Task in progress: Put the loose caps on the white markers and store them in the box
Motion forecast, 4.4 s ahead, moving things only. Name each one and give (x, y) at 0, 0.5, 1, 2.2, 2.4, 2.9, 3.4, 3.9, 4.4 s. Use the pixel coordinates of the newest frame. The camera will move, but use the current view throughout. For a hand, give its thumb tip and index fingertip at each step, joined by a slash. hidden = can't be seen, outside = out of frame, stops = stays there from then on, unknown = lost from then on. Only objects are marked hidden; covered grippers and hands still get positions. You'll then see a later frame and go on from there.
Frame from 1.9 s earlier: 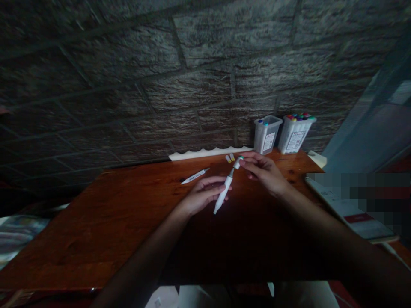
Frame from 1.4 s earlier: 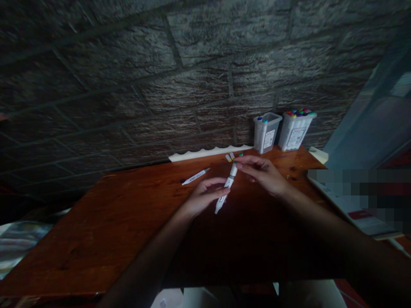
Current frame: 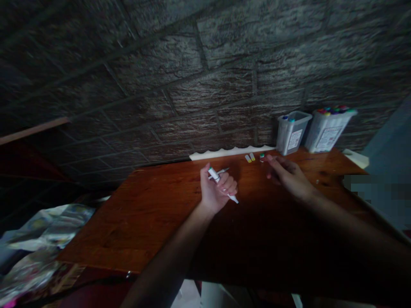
white marker with green ink: (224, 187) (228, 178) (226, 166) (256, 172) (260, 173) (277, 171) (287, 172) (284, 174) (288, 176)
white cap with green end: (213, 173) (216, 164) (209, 167) (243, 186) (250, 190) (275, 190) (282, 190) (284, 192) (286, 195)
white cap with green end: (262, 158) (262, 158) (267, 165) (274, 160) (276, 157) (282, 151) (295, 156) (284, 157) (291, 161)
left hand: (204, 161)/(216, 186) (220, 163)/(226, 169) (219, 161)/(223, 163) (251, 184)/(247, 183) (251, 184)/(249, 181) (243, 177)/(245, 178) stops
right hand: (268, 157)/(263, 164) (263, 164)/(268, 148) (268, 162)/(265, 161) (263, 170)/(260, 162) (263, 167)/(261, 163) (274, 156)/(270, 167) (296, 142)/(285, 166) (286, 147)/(277, 160) (289, 145)/(284, 163)

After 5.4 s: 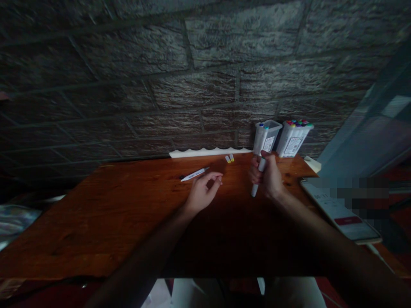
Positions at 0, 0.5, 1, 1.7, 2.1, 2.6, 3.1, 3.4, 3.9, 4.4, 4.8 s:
white marker with green ink: (258, 176) (254, 173) (260, 175) (258, 173) (259, 175) (254, 172) (260, 174) (258, 175) (257, 175) (242, 170) (239, 170)
white cap with green end: (254, 192) (255, 189) (256, 190) (256, 188) (255, 191) (255, 189) (256, 191) (254, 189) (253, 189) (235, 183) (228, 182)
white cap with green end: (263, 163) (253, 157) (264, 161) (260, 156) (262, 163) (254, 156) (263, 160) (261, 161) (260, 163) (249, 157) (249, 157)
left hand: (221, 179)/(223, 177) (220, 180)/(223, 177) (221, 180)/(223, 178) (220, 180)/(223, 178) (221, 181)/(224, 179) (221, 180)/(224, 179) (222, 181)/(225, 179) (223, 182)/(226, 180) (224, 182)/(227, 180) (233, 190)/(233, 183) (229, 187)/(231, 185)
right hand: (263, 149)/(257, 166) (257, 153)/(252, 159) (266, 148)/(258, 164) (259, 153)/(256, 161) (262, 151)/(258, 165) (257, 153)/(251, 161) (266, 148)/(256, 164) (263, 149)/(257, 168) (260, 151)/(253, 167) (246, 161)/(242, 157) (243, 164)/(243, 159)

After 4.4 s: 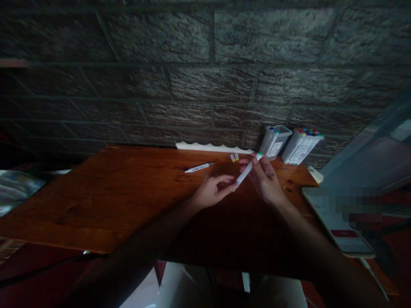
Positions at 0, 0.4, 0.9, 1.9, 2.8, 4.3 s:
white marker with green ink: (248, 169) (244, 169) (235, 170) (243, 186) (297, 115) hidden
white marker with yellow ink: (198, 168) (198, 168) (198, 168) (198, 168) (198, 167) (213, 170)
white cap with green end: (239, 181) (232, 179) (220, 176) (228, 186) hidden hidden
white cap with green end: (258, 157) (256, 158) (251, 164) hidden (321, 103) hidden
white cap with yellow end: (237, 157) (237, 157) (237, 157) (237, 157) (237, 157) (245, 158)
left hand: (236, 187)/(237, 180) (233, 184)/(234, 182) (228, 178)/(229, 173) (233, 191)/(234, 185) (208, 167)/(209, 160) (222, 173)/(223, 166)
right hand: (254, 161)/(251, 157) (250, 163)/(251, 159) (251, 164)/(250, 166) (253, 159)/(252, 174) (311, 103)/(310, 109) (249, 160)/(245, 156)

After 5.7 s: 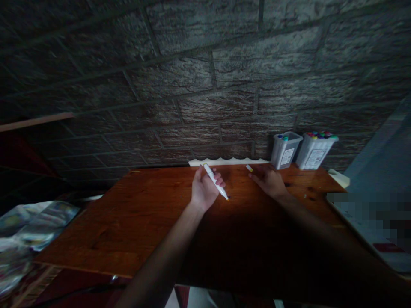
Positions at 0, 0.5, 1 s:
white marker with yellow ink: (216, 181) (214, 174) (230, 174)
white cap with yellow end: (250, 169) (244, 180) (252, 175)
left hand: (204, 165)/(215, 172) (209, 167)/(211, 167) (222, 172)/(222, 171)
right hand: (251, 174)/(253, 170) (250, 182)/(247, 178) (255, 174)/(251, 178)

